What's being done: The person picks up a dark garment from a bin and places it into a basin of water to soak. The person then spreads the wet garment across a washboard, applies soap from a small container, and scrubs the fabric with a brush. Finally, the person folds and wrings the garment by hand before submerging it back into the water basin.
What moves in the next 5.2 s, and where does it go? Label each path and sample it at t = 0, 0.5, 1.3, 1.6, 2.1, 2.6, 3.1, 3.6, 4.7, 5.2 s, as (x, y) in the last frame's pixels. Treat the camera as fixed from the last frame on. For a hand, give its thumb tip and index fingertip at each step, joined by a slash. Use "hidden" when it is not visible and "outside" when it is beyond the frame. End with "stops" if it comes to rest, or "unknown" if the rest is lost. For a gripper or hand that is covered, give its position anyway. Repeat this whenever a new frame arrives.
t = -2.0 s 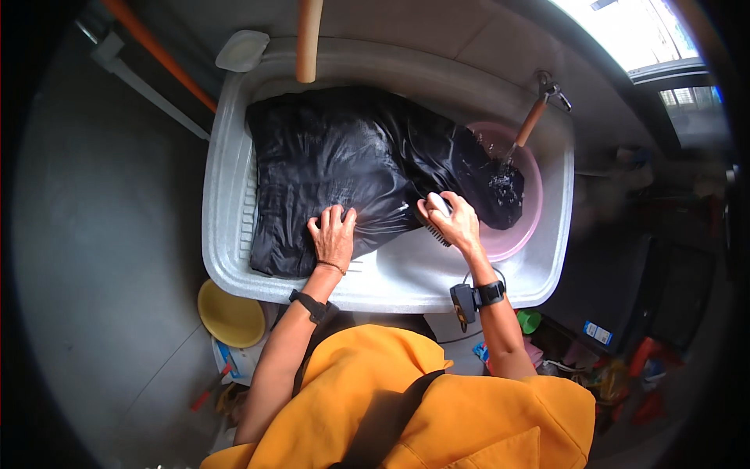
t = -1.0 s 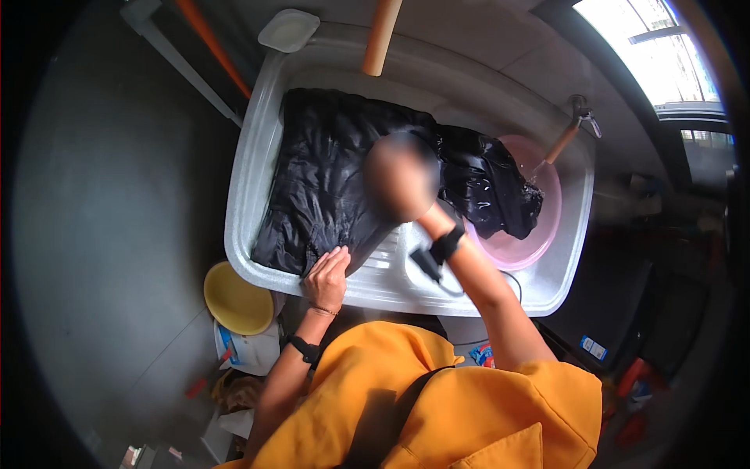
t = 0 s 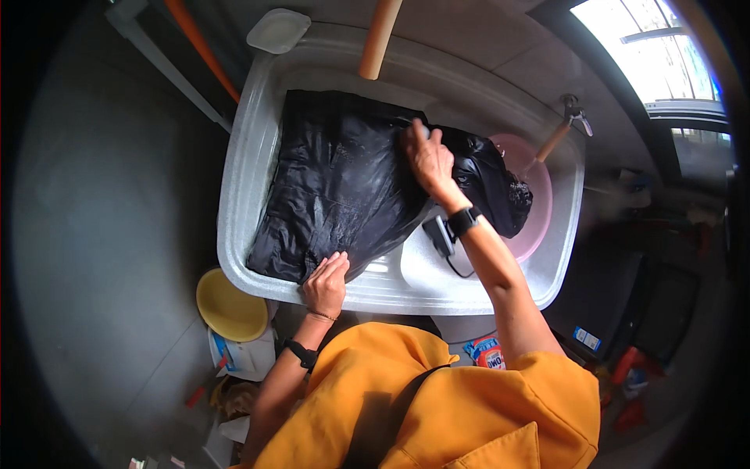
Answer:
black trousers: (363, 178) (349, 180) (341, 189) (343, 202) (347, 184) (343, 187) (376, 204) (367, 213) (356, 216) (358, 218)
scrub brush: (416, 141) (371, 160) (326, 159) (309, 159) (361, 113) (350, 113) (366, 252) (452, 179) (408, 133) (381, 162)
left hand: (341, 265)/(344, 262) (341, 265)/(344, 261) (342, 270)/(346, 265) (343, 270)/(348, 264) (346, 266)/(348, 262) (318, 252)/(316, 235) (302, 223)/(291, 212) (237, 221)/(242, 209) (258, 267)/(267, 257) (249, 261)/(255, 252)
right hand: (400, 147)/(408, 131) (363, 170)/(367, 153) (313, 134)/(313, 117) (309, 167)/(304, 148) (346, 121)/(350, 104) (335, 103)/(347, 106) (377, 259)/(370, 227) (446, 171)/(449, 155) (396, 137)/(405, 119) (369, 171)/(381, 149)

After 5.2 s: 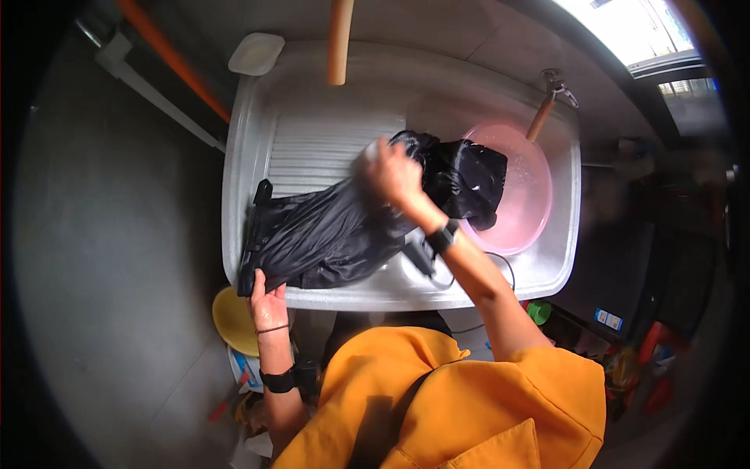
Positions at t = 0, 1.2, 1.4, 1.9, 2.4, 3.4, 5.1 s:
black trousers: (357, 220) (340, 231) (341, 229) (452, 230) outside outside (326, 190)
scrub brush: (374, 164) (386, 261) (430, 264) (697, 208) hidden (668, 38) (363, 161)
left hand: (255, 271)/(261, 261) (326, 246)/(312, 225) (298, 251)/(269, 223) (192, 177)/(212, 151) unknown
right hand: (364, 174)/(373, 151) (365, 235)/(356, 229) (407, 237)/(397, 229) unknown

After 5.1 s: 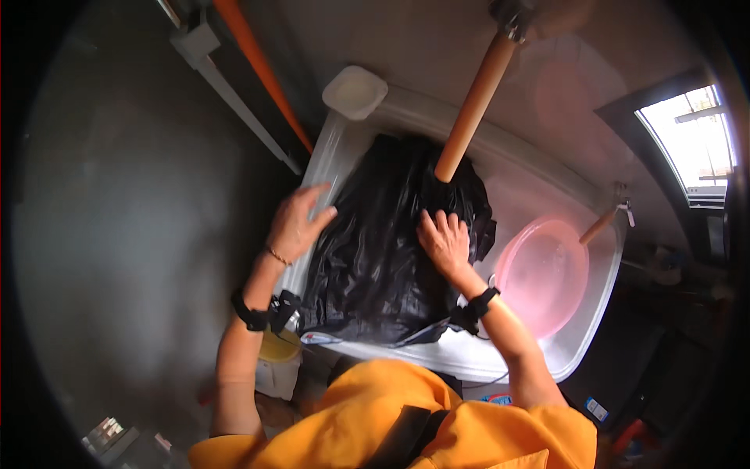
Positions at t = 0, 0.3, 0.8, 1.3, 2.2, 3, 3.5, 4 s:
black trousers: (387, 246) (387, 246) (387, 246) (387, 246) (385, 252) (386, 259) (389, 250) (402, 234)
scrub brush: (430, 229) (427, 229) (428, 231) (427, 226) (372, 206) (347, 227) (359, 199) (342, 234)
left hand: (336, 225)/(334, 198) (339, 101)/(340, 89) (348, 101)/(347, 98) (366, 247)/(369, 226) (372, 324)/(371, 319) (385, 330)/(376, 321) (382, 331)/(375, 324) (376, 329)/(371, 323)
right hand: (425, 226)/(429, 208) (420, 231)/(426, 217) (418, 234)/(425, 218) (419, 226)/(427, 212) (362, 218)/(363, 206) (349, 229)/(352, 225) (350, 207)/(355, 197) (341, 249)/(342, 238)

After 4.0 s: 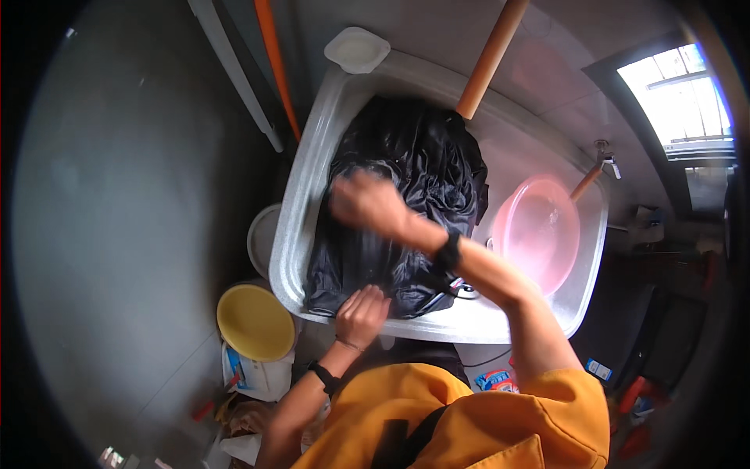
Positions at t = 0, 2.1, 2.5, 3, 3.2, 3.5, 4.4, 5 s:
black trousers: (404, 199) (407, 207) (398, 205) (396, 202) (395, 201) (400, 199) (399, 192) (399, 225)
scrub brush: (347, 197) (491, 232) (457, 182) (434, 208) (459, 203) (483, 199) (473, 205) (467, 175)
left hand: (387, 302)/(381, 297) (371, 306)/(376, 291) (379, 303)/(382, 304) (377, 304)/(382, 305) (379, 305)/(384, 305) (390, 313)/(389, 300) (391, 242)/(400, 230) (376, 297)/(378, 286)
right hand: (345, 215)/(347, 202) (492, 215)/(489, 211) (446, 182)/(457, 175) (433, 200)/(444, 186) (440, 182)/(449, 175) (502, 183)/(497, 178) (478, 182)/(468, 187) (439, 170)/(448, 160)

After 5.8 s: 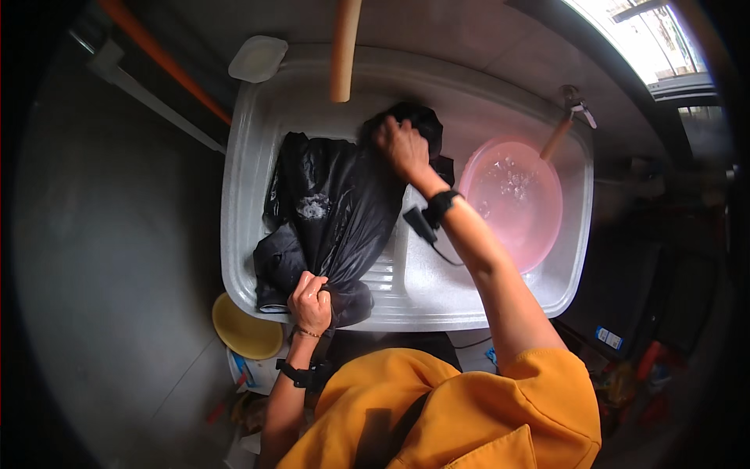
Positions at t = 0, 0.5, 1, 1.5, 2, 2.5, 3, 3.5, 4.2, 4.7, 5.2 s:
black trousers: (337, 213) (343, 206) (325, 205) (331, 211) (330, 207) (330, 200) (336, 213) (336, 212) (341, 203) (335, 209) (335, 207)
scrub brush: (387, 137) (461, 191) (453, 159) (495, 140) (464, 164) (357, 235) (375, 133) (343, 134) (351, 263) (417, 193) (460, 242)
left hand: (320, 291)/(323, 282) (356, 262)/(345, 247) (315, 249)/(314, 243) (268, 281)/(266, 257) (305, 320)/(315, 307) (332, 304)/(325, 302) (334, 306)/(326, 311) (334, 306)/(325, 311) (330, 305)/(321, 311) (316, 291)/(303, 278) (238, 87)/(235, 69)
right hand: (375, 139)/(385, 129) (465, 159)/(455, 161) (425, 139)/(421, 134) (480, 100)/(475, 92) (460, 135)/(461, 125) (355, 248)/(352, 209) (356, 139)/(381, 132) (323, 144)/(344, 135) (342, 246)/(358, 225) (404, 177)/(417, 174) (458, 219)/(461, 225)

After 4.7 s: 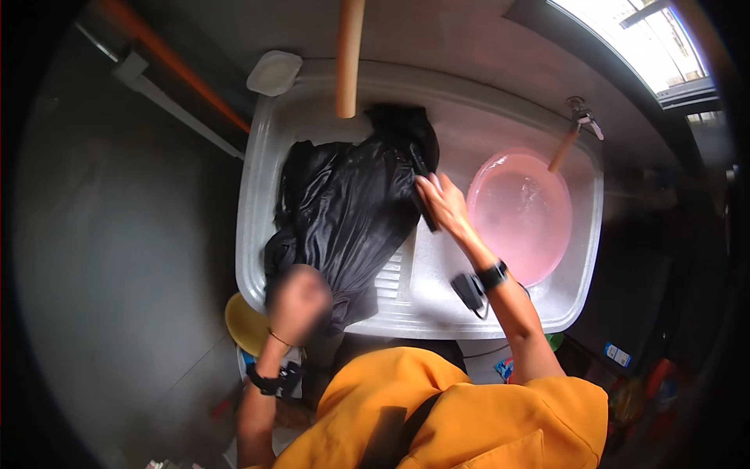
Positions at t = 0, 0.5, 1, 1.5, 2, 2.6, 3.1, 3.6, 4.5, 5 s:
black trousers: (349, 217) (348, 215) (348, 215) (348, 215) (350, 204) (331, 226) (338, 226) (338, 223) (345, 225) (326, 229)
scrub brush: (427, 204) (466, 254) (446, 259) (442, 258) (447, 235) (366, 199) (388, 176) (385, 160) (385, 216) (397, 154)
left hand: (323, 293)/(313, 280) (258, 97)/(256, 79) (292, 94)/(274, 66) (331, 132)/(311, 102) (386, 261)/(389, 219) (337, 291)/(339, 291) (341, 286)/(341, 288) (343, 283)/(341, 282) (344, 226)/(344, 222) (302, 281)/(301, 281)
right hand: (415, 188)/(428, 186) (465, 231)/(469, 237) (438, 249)/(449, 243) (434, 250)/(444, 241) (438, 220)/(451, 220) (360, 202)/(379, 187) (383, 177)/(402, 171) (373, 157)/(393, 153) (376, 201)/(382, 197) (382, 154)/(402, 145)

